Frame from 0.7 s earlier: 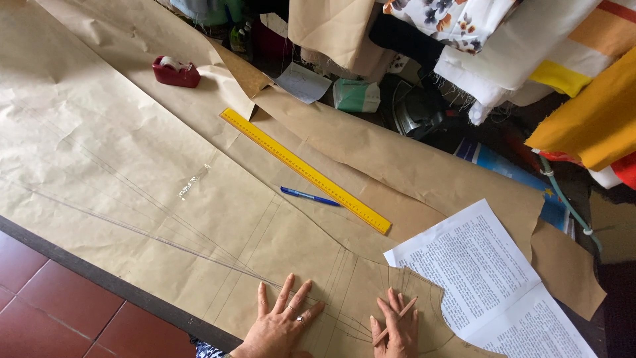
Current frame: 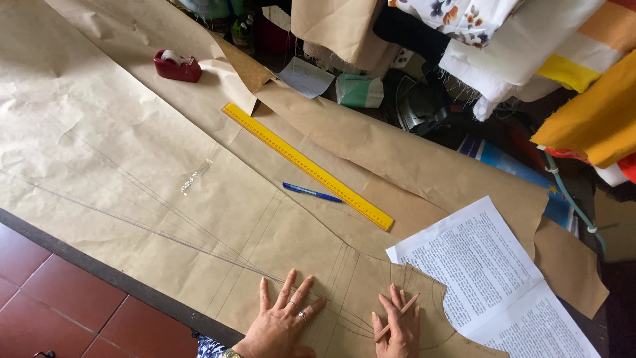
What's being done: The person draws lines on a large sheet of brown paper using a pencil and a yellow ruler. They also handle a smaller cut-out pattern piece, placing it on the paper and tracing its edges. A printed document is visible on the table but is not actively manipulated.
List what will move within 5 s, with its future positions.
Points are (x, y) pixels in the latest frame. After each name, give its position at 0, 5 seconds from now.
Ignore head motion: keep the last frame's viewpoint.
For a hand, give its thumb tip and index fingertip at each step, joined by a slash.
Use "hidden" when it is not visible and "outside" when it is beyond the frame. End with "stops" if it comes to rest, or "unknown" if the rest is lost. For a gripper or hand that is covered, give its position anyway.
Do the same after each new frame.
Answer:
left hand: outside/(327, 301) (73, 160)/(71, 143)

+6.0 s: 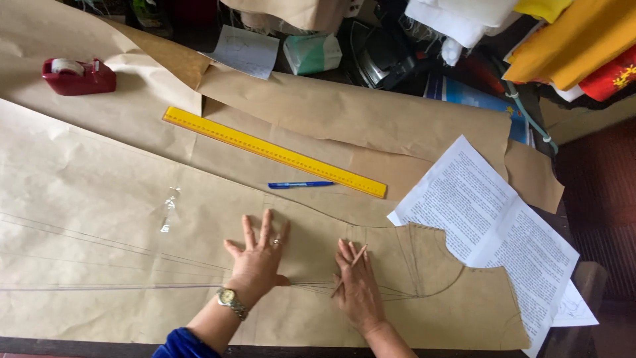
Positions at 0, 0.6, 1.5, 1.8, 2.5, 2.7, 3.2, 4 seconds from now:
wooden pencil: (349, 271) (351, 271) (351, 272) (353, 274) (413, 337) (402, 344) (400, 345) (399, 349)
right hand: (334, 276)/(336, 251) (336, 278)/(340, 255) (338, 280)/(340, 260) (337, 284)/(339, 265) (385, 352)/(390, 331) outside/(382, 344) (383, 353)/(381, 344) (384, 356)/(378, 349)

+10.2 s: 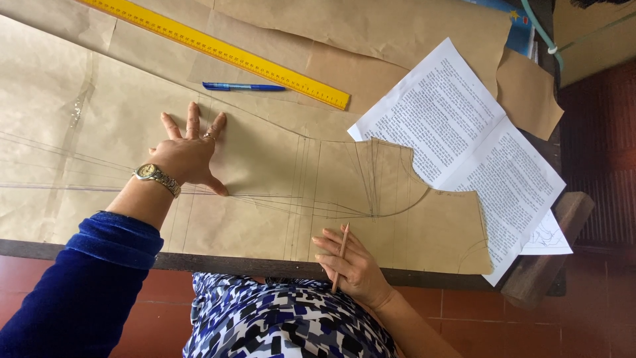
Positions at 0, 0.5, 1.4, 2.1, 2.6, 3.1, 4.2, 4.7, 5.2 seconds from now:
wooden pencil: (340, 258) (341, 258) (339, 259) (502, 279) (525, 244) hidden (516, 244) hidden hidden
right hand: (320, 265)/(316, 260) (320, 265)/(316, 260) (319, 266)/(315, 256) (457, 258)/(467, 260) (483, 235)/(498, 237) (479, 236)/(488, 235) (491, 235)/(505, 239) (490, 233)/(502, 237) (482, 235)/(493, 235)

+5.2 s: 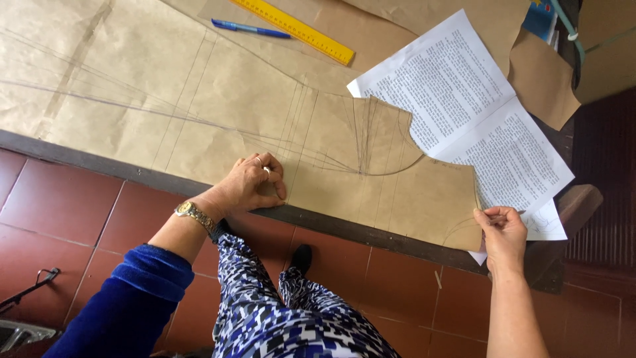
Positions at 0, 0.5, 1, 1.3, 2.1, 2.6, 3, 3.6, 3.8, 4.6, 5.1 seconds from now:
left hand: (281, 202)/(283, 197) (279, 198)/(281, 197) (279, 201)/(281, 197) (279, 201)/(280, 196) (279, 200)/(280, 196) (279, 201)/(280, 196) (282, 202)/(280, 196) (280, 203)/(281, 195) (279, 204)/(283, 194) (281, 199)/(291, 182) (283, 200)/(293, 186)

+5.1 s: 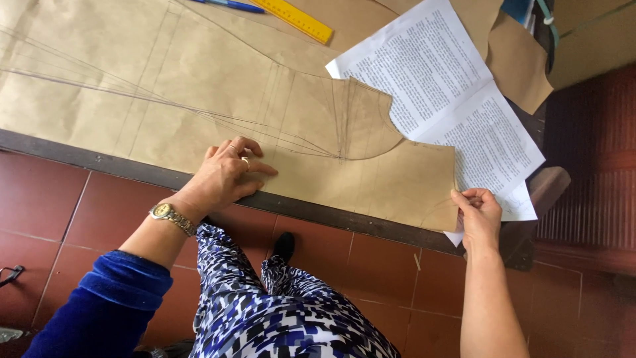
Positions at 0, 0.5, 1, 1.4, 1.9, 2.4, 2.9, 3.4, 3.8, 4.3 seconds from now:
left hand: (260, 188)/(271, 174) (262, 189)/(272, 171) (264, 189)/(273, 168) (264, 189)/(273, 168) (263, 191)/(271, 171) (262, 194)/(260, 175) (255, 189)/(255, 180) stops
right hand: (452, 192)/(464, 193) (450, 193)/(464, 194) (452, 192)/(465, 194) (452, 192)/(465, 194) (351, 183)/(351, 178) (278, 184)/(279, 183) (270, 196)/(282, 185) (271, 196)/(283, 187) (274, 189)/(283, 186) (271, 189)/(282, 187)

